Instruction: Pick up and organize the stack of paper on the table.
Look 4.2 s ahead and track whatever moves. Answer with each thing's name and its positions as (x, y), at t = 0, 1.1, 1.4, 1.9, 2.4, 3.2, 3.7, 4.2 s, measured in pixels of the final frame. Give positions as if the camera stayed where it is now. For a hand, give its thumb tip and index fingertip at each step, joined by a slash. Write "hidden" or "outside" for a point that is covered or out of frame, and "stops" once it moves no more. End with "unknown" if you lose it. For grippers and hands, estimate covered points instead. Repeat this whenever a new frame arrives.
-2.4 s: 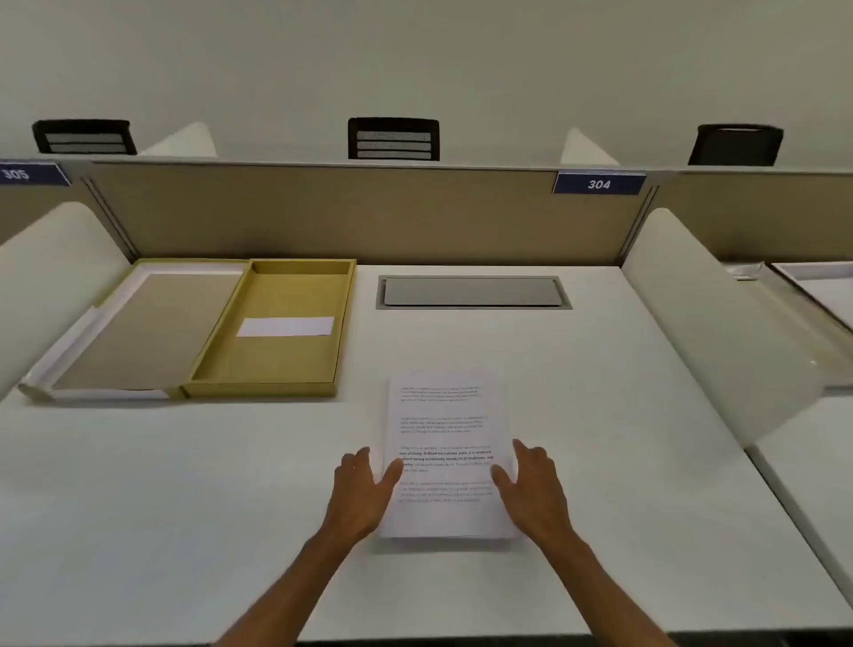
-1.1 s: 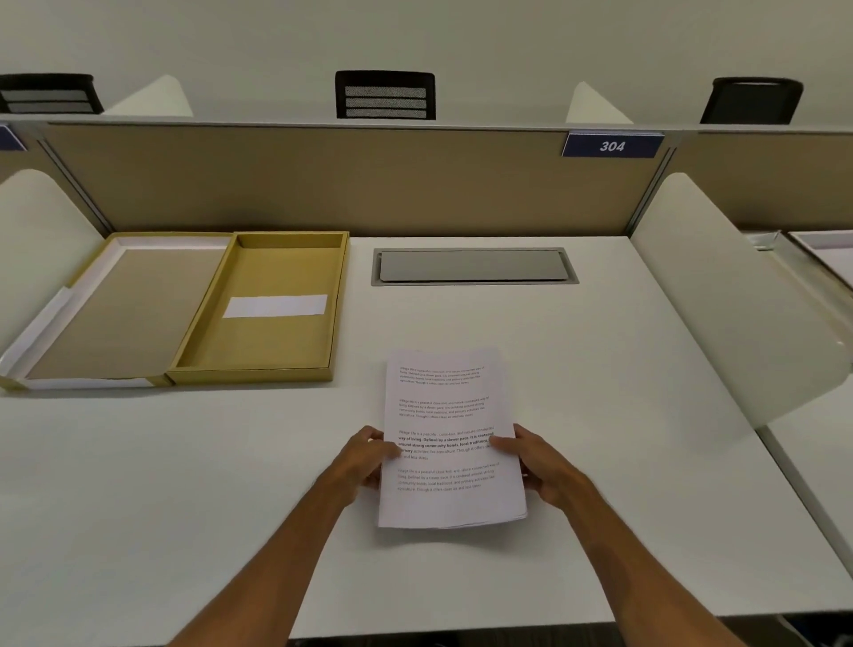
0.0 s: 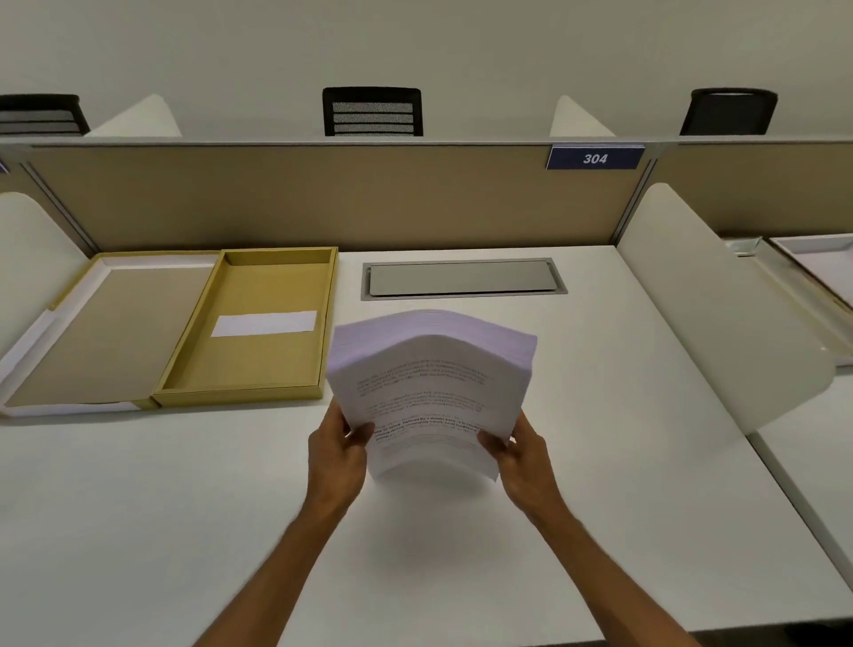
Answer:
stack of printed paper: (431, 396) (437, 409) (436, 410) (436, 406) (437, 407) (434, 405) (429, 413) (427, 414)
left hand: (364, 432)/(365, 397) (379, 427)/(369, 394) (367, 374)/(361, 365) (344, 341)/(361, 360) (348, 344)/(361, 363) (377, 405)/(368, 383) (371, 411)/(363, 389) (368, 415)/(361, 393)
right hand: (482, 435)/(482, 399) (478, 431)/(484, 405) (495, 384)/(511, 363) (517, 344)/(512, 359) (512, 338)/(505, 359) (480, 406)/(490, 376) (475, 409)/(487, 380) (474, 414)/(484, 385)

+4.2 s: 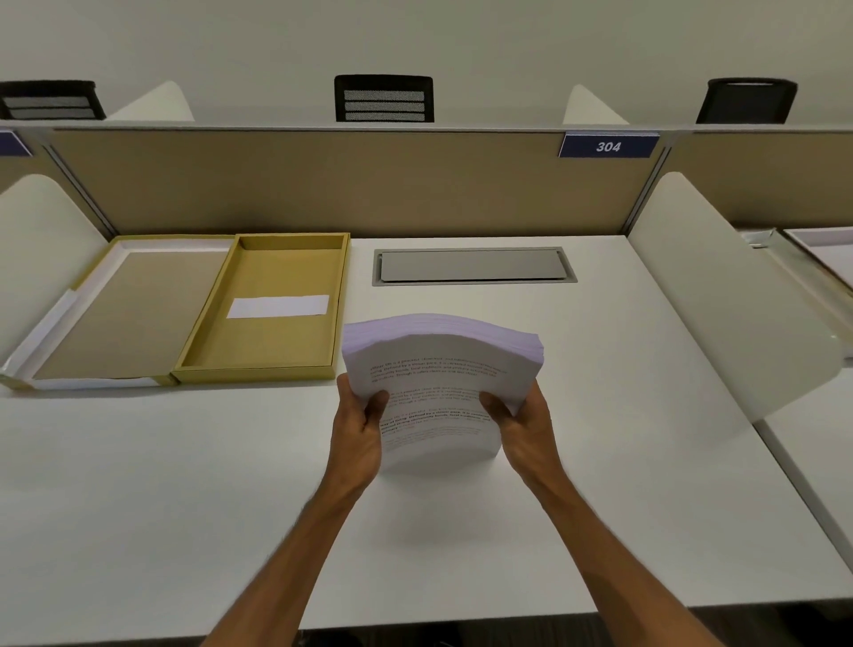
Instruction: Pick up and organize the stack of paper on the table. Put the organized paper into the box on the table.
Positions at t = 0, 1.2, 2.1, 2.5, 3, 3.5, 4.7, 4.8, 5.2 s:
stack of printed paper: (440, 391) (293, 315) (280, 296) stops
left hand: (383, 390)/(377, 367) (228, 302)/(231, 296) (235, 283)/(236, 288) (237, 281)/(229, 288) (243, 284)/(240, 286) (243, 282)/(238, 277) (259, 347)/(229, 290) (260, 348)/(228, 290) (256, 316)/(229, 292)
right hand: (485, 392)/(495, 365) (335, 325)/(345, 312) (306, 288)/(315, 289) (305, 291)/(317, 293) (294, 286)/(299, 290) (286, 286)/(302, 286) (284, 244)/(297, 251) (282, 239)/(296, 236) (296, 296)/(319, 282)

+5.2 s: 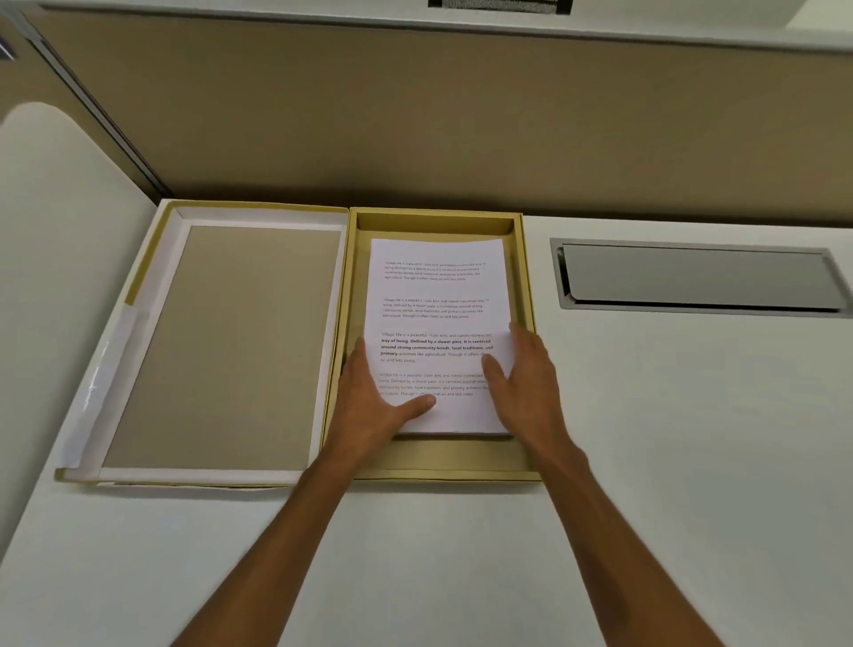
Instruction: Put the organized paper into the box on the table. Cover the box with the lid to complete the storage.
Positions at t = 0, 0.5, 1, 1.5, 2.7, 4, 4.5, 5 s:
yellow box lid: (220, 340) (220, 340) (220, 340) (220, 340) (217, 281) (433, 337) (440, 340) (441, 332)
left hand: (440, 398)/(378, 337) (429, 391)/(382, 341) (358, 413)/(334, 384) (280, 477)/(262, 499) (307, 479)/(244, 466) (385, 518)/(360, 459) (393, 511)/(369, 463) (394, 379)/(362, 335)
right hand: (488, 355)/(513, 324) (484, 359)/(504, 336) (460, 448)/(484, 396) (390, 539)/(416, 477) (389, 536)/(420, 483) (553, 455)/(558, 462) (548, 467)/(542, 470) (506, 363)/(521, 323)

